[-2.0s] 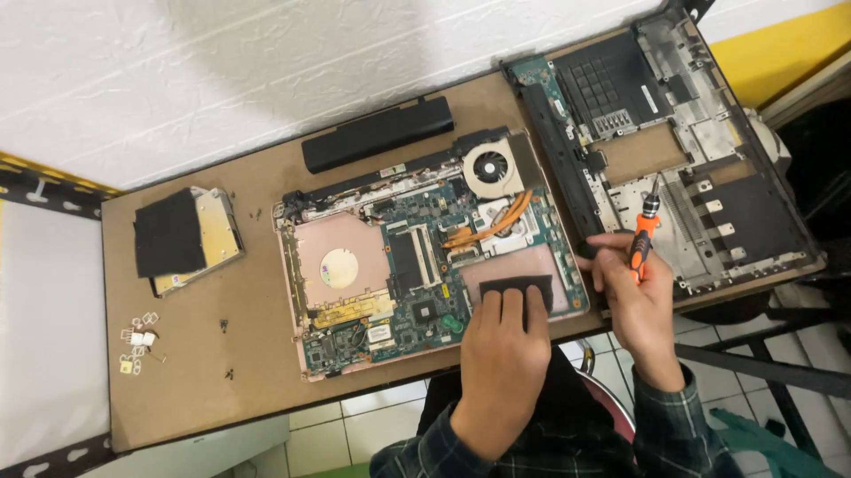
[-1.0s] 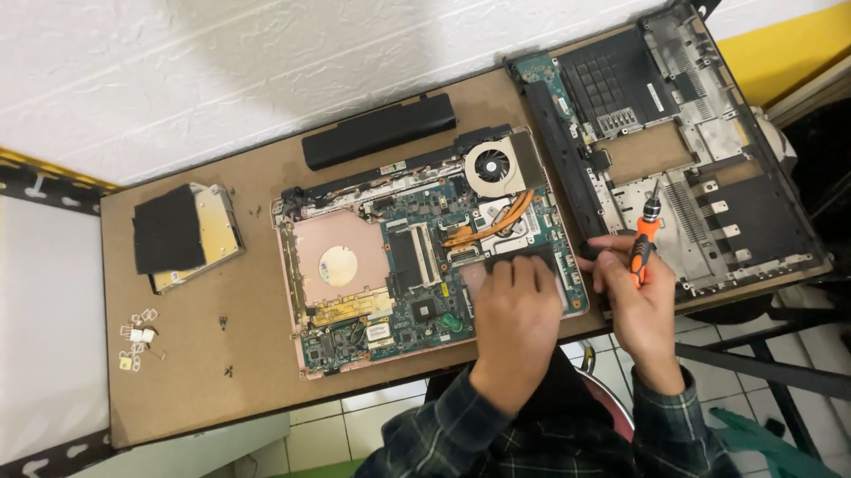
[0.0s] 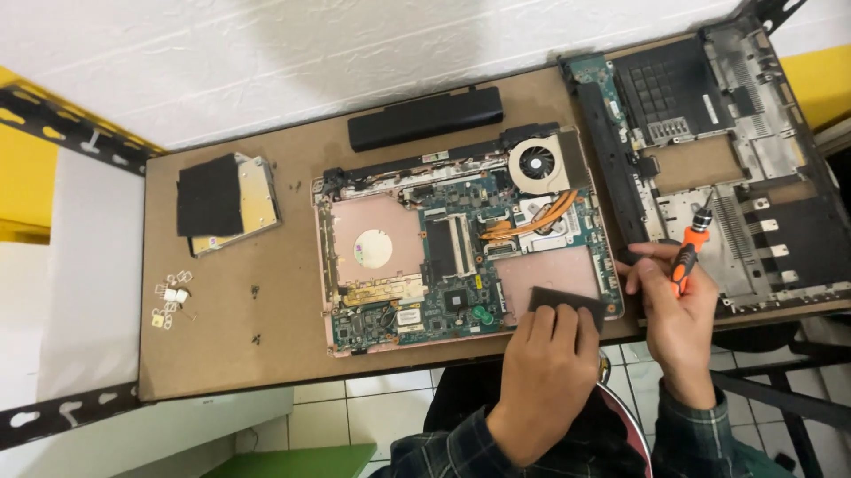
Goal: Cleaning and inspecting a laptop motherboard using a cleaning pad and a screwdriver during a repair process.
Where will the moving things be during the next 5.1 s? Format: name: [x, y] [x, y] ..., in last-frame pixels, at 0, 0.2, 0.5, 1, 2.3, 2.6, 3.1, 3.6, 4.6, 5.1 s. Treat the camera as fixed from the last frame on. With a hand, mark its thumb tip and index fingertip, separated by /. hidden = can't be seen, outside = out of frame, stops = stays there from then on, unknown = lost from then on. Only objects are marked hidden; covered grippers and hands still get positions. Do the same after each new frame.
dark gray cleaning pad: [568, 305] [565, 315] [394, 341] [255, 331] [269, 326] [274, 328] [275, 325] [276, 322] [375, 229] [360, 225]
left hand: [581, 320]/[583, 314] [579, 328]/[576, 331] [392, 350]/[403, 317] [244, 346]/[216, 337] [260, 341]/[250, 332] [262, 343]/[245, 337] [260, 339]/[246, 332] [261, 337]/[250, 330] [363, 263]/[384, 236] [365, 251]/[368, 232]
right hand: [645, 258]/[631, 250] [644, 261]/[632, 252] [644, 261]/[635, 252] [649, 261]/[646, 246] [684, 262]/[675, 247] [646, 255]/[639, 247] stops

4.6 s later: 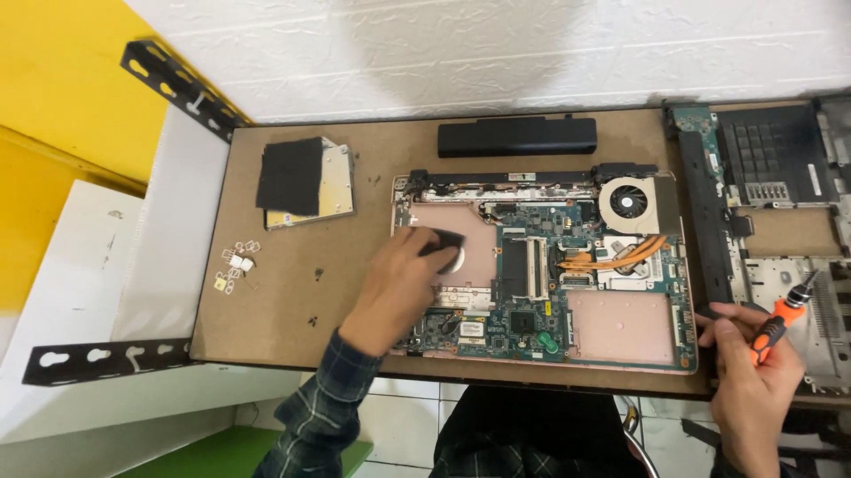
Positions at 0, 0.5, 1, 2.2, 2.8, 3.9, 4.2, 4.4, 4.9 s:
dark gray cleaning pad: [444, 243] [429, 237] [433, 259] [521, 199] [578, 188] [572, 188] [542, 179] [533, 181] [499, 194]
left hand: [426, 275]/[453, 252] [429, 264]/[438, 245] [422, 290]/[439, 277] [488, 221]/[525, 199] [562, 207]/[563, 212] [534, 189]/[579, 183] [519, 193]/[529, 200] [507, 187]/[545, 173] [466, 203]/[502, 187]

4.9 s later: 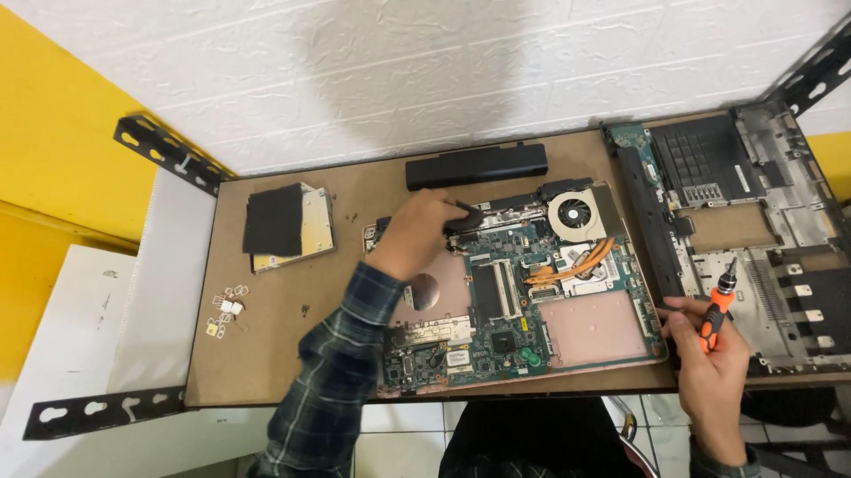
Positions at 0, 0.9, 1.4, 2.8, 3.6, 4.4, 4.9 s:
dark gray cleaning pad: [464, 218] [433, 233] [407, 248] [367, 285] [372, 310] [374, 347] [419, 337]
left hand: [435, 229]/[467, 212] [405, 241]/[417, 245] [373, 276]/[398, 243] [337, 311]/[360, 276] [341, 330]/[363, 306] [333, 378]/[368, 340] [381, 362]/[410, 329]

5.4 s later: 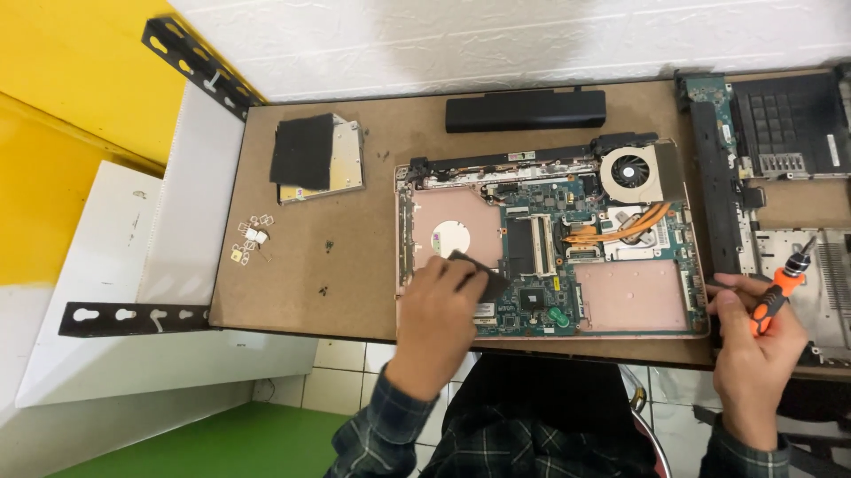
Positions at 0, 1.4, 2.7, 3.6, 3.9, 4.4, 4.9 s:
dark gray cleaning pad: [480, 276] [483, 240] [486, 242] [483, 236] [485, 261] [485, 258] [497, 260]
left hand: [463, 292]/[480, 276] [490, 266]/[490, 255] [492, 266]/[488, 258] [492, 262]/[490, 256] [497, 288]/[492, 282] [494, 287]/[501, 274] [491, 270]/[502, 240]

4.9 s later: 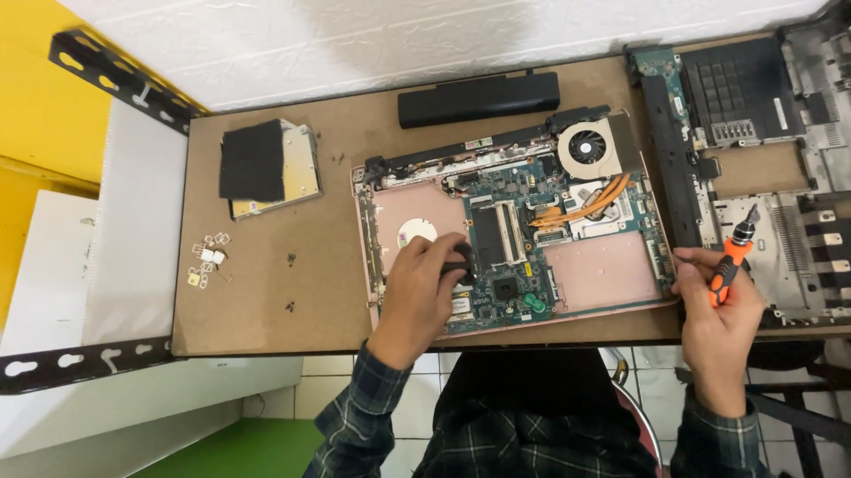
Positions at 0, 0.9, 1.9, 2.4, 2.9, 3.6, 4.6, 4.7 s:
dark gray cleaning pad: [460, 260] [489, 243] [485, 238] [378, 235] [347, 245] [526, 227] [610, 257] [611, 262]
left hand: [456, 270]/[463, 239] [474, 268]/[500, 248] [475, 244]/[494, 226] [368, 231]/[382, 208] [337, 241]/[339, 228] [534, 249]/[536, 218] [607, 280]/[614, 272] [626, 274]/[632, 271]

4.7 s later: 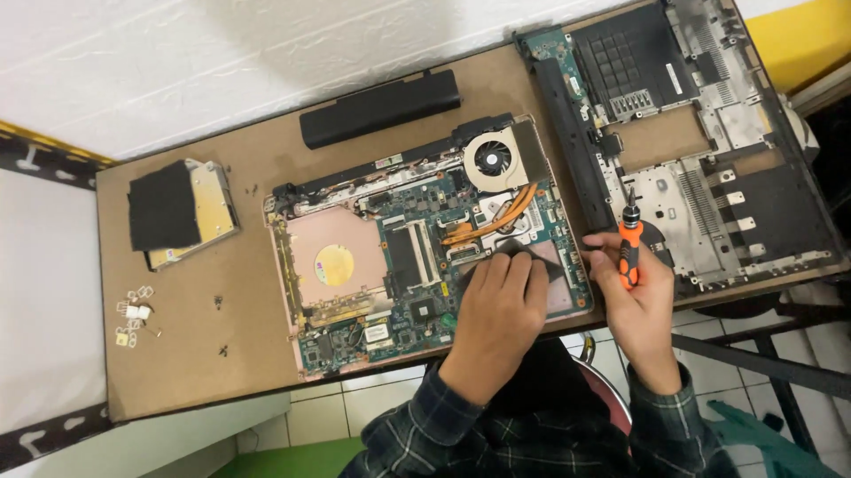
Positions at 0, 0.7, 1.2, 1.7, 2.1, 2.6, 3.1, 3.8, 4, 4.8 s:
dark gray cleaning pad: [519, 262] [412, 392] [266, 333] [291, 296] [331, 292] [339, 292] [340, 294] [337, 298] [322, 294] [300, 304]
orange and black screwdriver: [630, 240] [642, 254] hidden hidden hidden [631, 279] [633, 274] [633, 274] [632, 275] [635, 268]
left hand: [534, 272]/[539, 268] [379, 400]/[414, 383] [241, 337]/[251, 325] [299, 295]/[296, 284] [343, 314]/[328, 292] [360, 315]/[335, 300] [353, 306]/[337, 303] [355, 316]/[339, 302] [339, 304]/[326, 302] [316, 315]/[305, 311]

